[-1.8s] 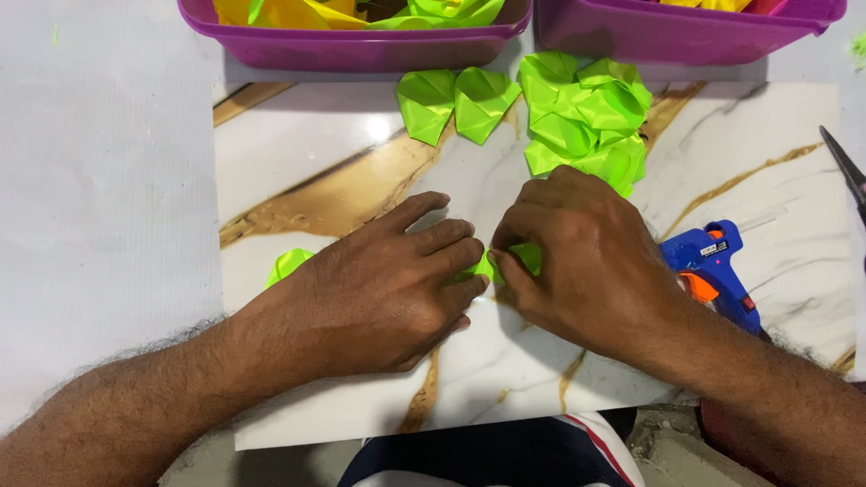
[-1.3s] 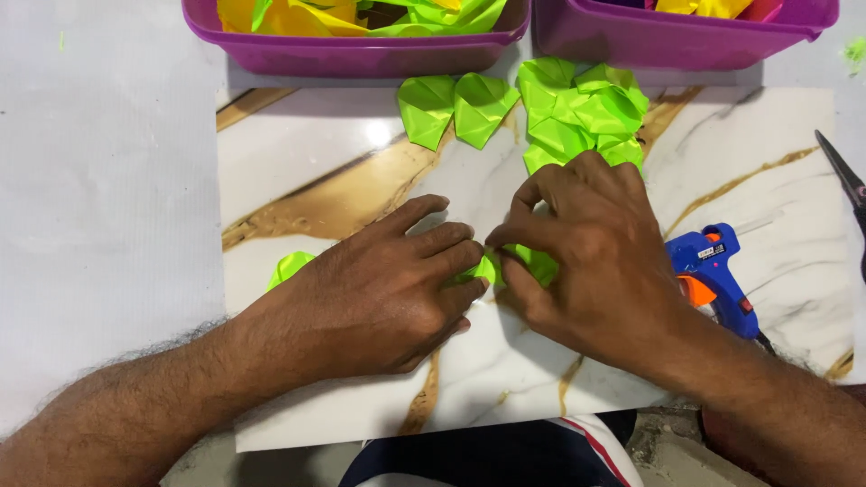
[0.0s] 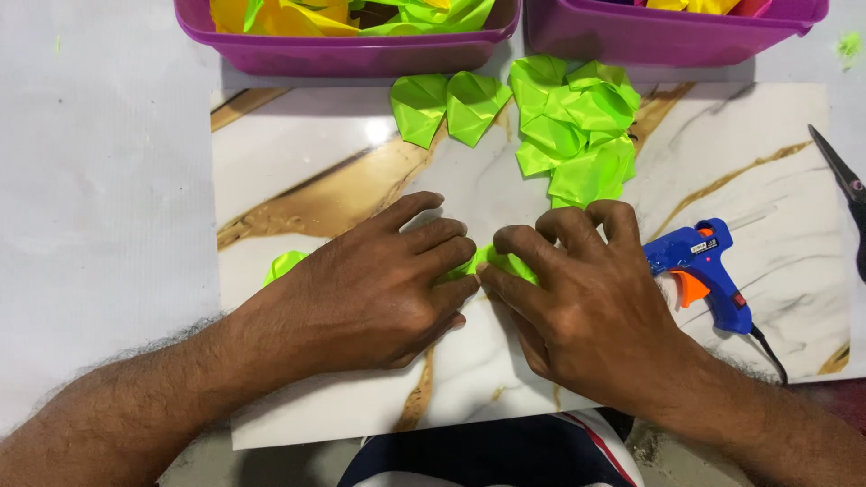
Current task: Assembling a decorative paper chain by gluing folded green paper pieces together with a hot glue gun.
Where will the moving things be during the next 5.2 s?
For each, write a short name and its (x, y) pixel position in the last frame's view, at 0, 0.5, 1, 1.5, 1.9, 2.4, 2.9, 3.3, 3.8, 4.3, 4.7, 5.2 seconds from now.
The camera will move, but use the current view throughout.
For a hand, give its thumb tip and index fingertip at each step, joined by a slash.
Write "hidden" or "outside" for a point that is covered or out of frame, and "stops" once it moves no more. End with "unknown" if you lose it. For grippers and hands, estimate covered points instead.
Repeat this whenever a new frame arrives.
blue hot glue gun: (697, 260) (697, 260) (697, 260) (697, 260) (697, 260) (697, 260) (697, 260) (697, 260) (697, 260) (697, 260) (697, 260) (717, 240)
green paper chain: (471, 264) (465, 266) (464, 265) (467, 249) (469, 247) (470, 248) (472, 254) (471, 255) (457, 239) (467, 240) (465, 248) (471, 258)
left hand: (460, 324)/(469, 277) (460, 325)/(469, 280) (461, 328)/(467, 281) (459, 317)/(465, 261) (459, 321)/(456, 261) (462, 327)/(465, 263) (463, 319)/(459, 268) (425, 276)/(460, 253) (438, 279)/(428, 259) (467, 328)/(466, 273) (469, 329)/(465, 278) (462, 338)/(473, 289)
right hand: (502, 306)/(487, 273) (517, 305)/(488, 273) (514, 298)/(485, 271) (523, 309)/(487, 261) (521, 321)/(487, 276) (519, 321)/(485, 273) (533, 323)/(496, 275) (553, 323)/(516, 266) (556, 323)/(524, 270) (645, 267)/(661, 231) (662, 300)/(728, 262) (683, 264)/(740, 240)

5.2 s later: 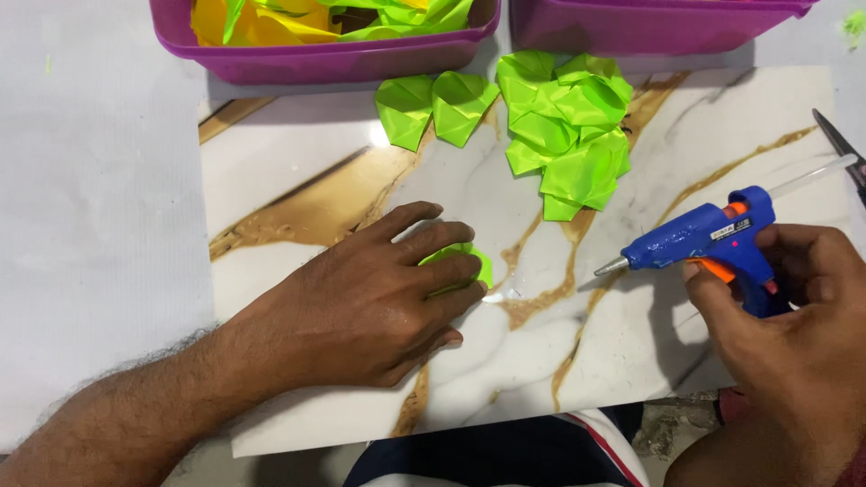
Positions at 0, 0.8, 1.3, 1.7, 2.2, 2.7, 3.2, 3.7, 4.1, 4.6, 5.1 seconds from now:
blue hot glue gun: (717, 243) (577, 246) (571, 249) (571, 248) (566, 254) (569, 250) (569, 254) (568, 252) (573, 249) (574, 242) (574, 242)
right hand: (691, 265)/(754, 238) (586, 266)/(626, 237) (595, 272)/(621, 242) (599, 271)/(621, 235) (601, 272)/(616, 227) (605, 268)/(622, 228) (605, 270)/(620, 223) (604, 271)/(620, 229) (608, 266)/(625, 227) (605, 259)/(622, 219) (610, 253)/(624, 216)

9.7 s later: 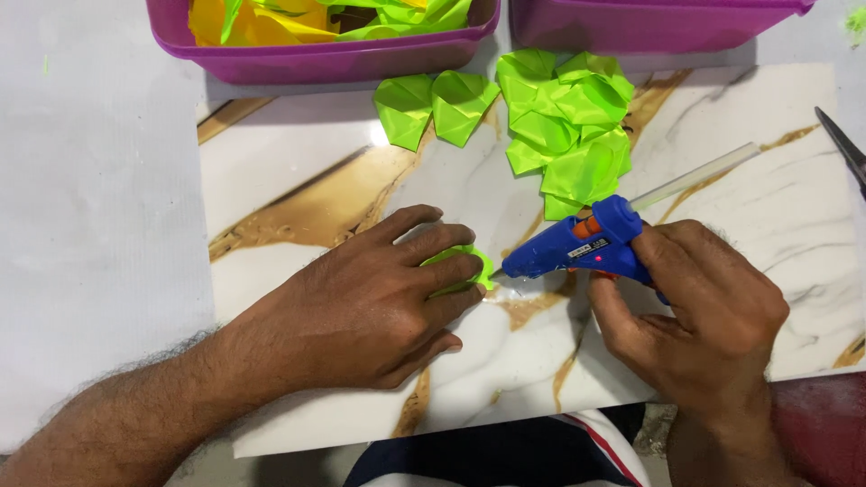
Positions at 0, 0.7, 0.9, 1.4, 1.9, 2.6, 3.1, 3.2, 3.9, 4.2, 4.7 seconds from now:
blue hot glue gun: (586, 254) (582, 261) (584, 260) (581, 262) (584, 260) (690, 231) (697, 238) stops
folded green paper piece: (585, 168) (585, 168) (585, 168) (585, 168) (585, 168) (585, 168) (585, 168) (585, 168) (585, 168) (584, 178) (541, 282)
right hand: (606, 261)/(627, 221) (602, 270)/(625, 224) (608, 270)/(629, 227) (605, 270)/(626, 227) (603, 267)/(623, 224) (679, 259)/(731, 228) (601, 296)/(598, 269) (550, 308)/(542, 276) (625, 217)/(628, 168) (605, 180)/(612, 136) (600, 285)/(558, 248)

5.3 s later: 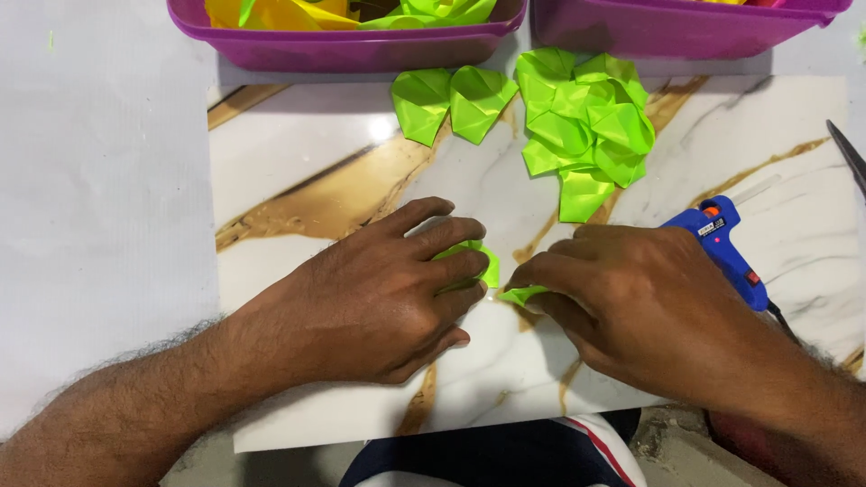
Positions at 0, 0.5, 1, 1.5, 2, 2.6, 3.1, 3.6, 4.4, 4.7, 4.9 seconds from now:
folded green paper piece: (525, 295) (520, 316) (519, 290) (516, 282) (514, 281) (513, 276) (512, 275) (513, 275) (520, 258) stops
left hand: (466, 345)/(465, 297) (464, 345)/(464, 297) (464, 344)/(464, 299) (464, 346)/(463, 298) (466, 344)/(459, 296) (465, 343)/(462, 296) (466, 342)/(483, 290) (464, 347)/(481, 292) (468, 343)/(468, 285) stops
right hand: (549, 309)/(527, 288) (523, 322)/(530, 297) (522, 289)/(530, 273) (515, 282)/(530, 266) (517, 278)/(529, 262) (518, 275)/(529, 262) (513, 272)/(527, 262) (514, 272)/(528, 259) (512, 301)/(508, 272) stops

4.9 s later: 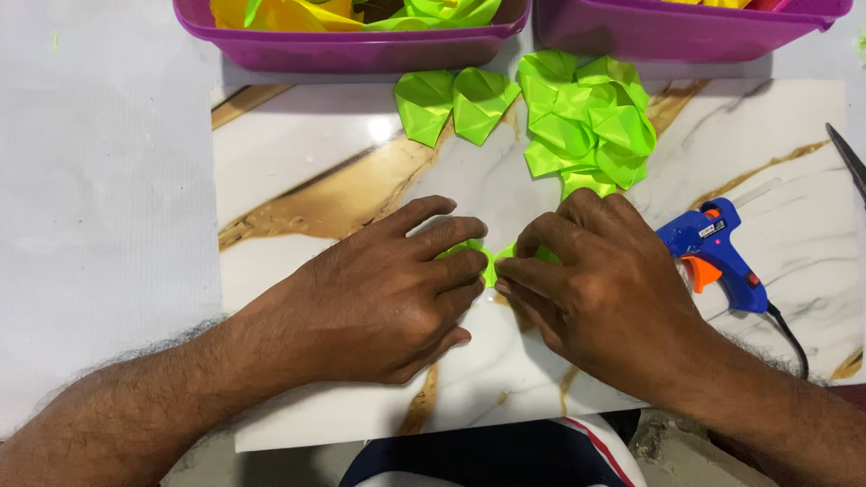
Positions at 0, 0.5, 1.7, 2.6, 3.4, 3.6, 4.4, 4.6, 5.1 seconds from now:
green paper chain: (471, 257) (471, 257) (470, 256) (468, 255) (468, 253) (467, 253) (469, 254) (467, 253) (436, 239)
folded green paper piece: (518, 257) (519, 257) (516, 257) (513, 256) (509, 253) (508, 253) (513, 254) (516, 258) (484, 240)
left hand: (465, 341)/(467, 286) (466, 342)/(470, 286) (464, 343)/(463, 291) (466, 342)/(468, 286) (464, 340)/(466, 288) (464, 341)/(466, 286) (466, 343)/(465, 293) (466, 339)/(462, 289) (450, 313)/(401, 284)
right hand: (512, 298)/(507, 272) (507, 298)/(505, 271) (515, 314)/(501, 288) (519, 309)/(500, 281) (510, 296)/(498, 270) (510, 292)/(499, 266) (519, 305)/(500, 277) (537, 293)/(527, 262) (616, 261)/(615, 240)

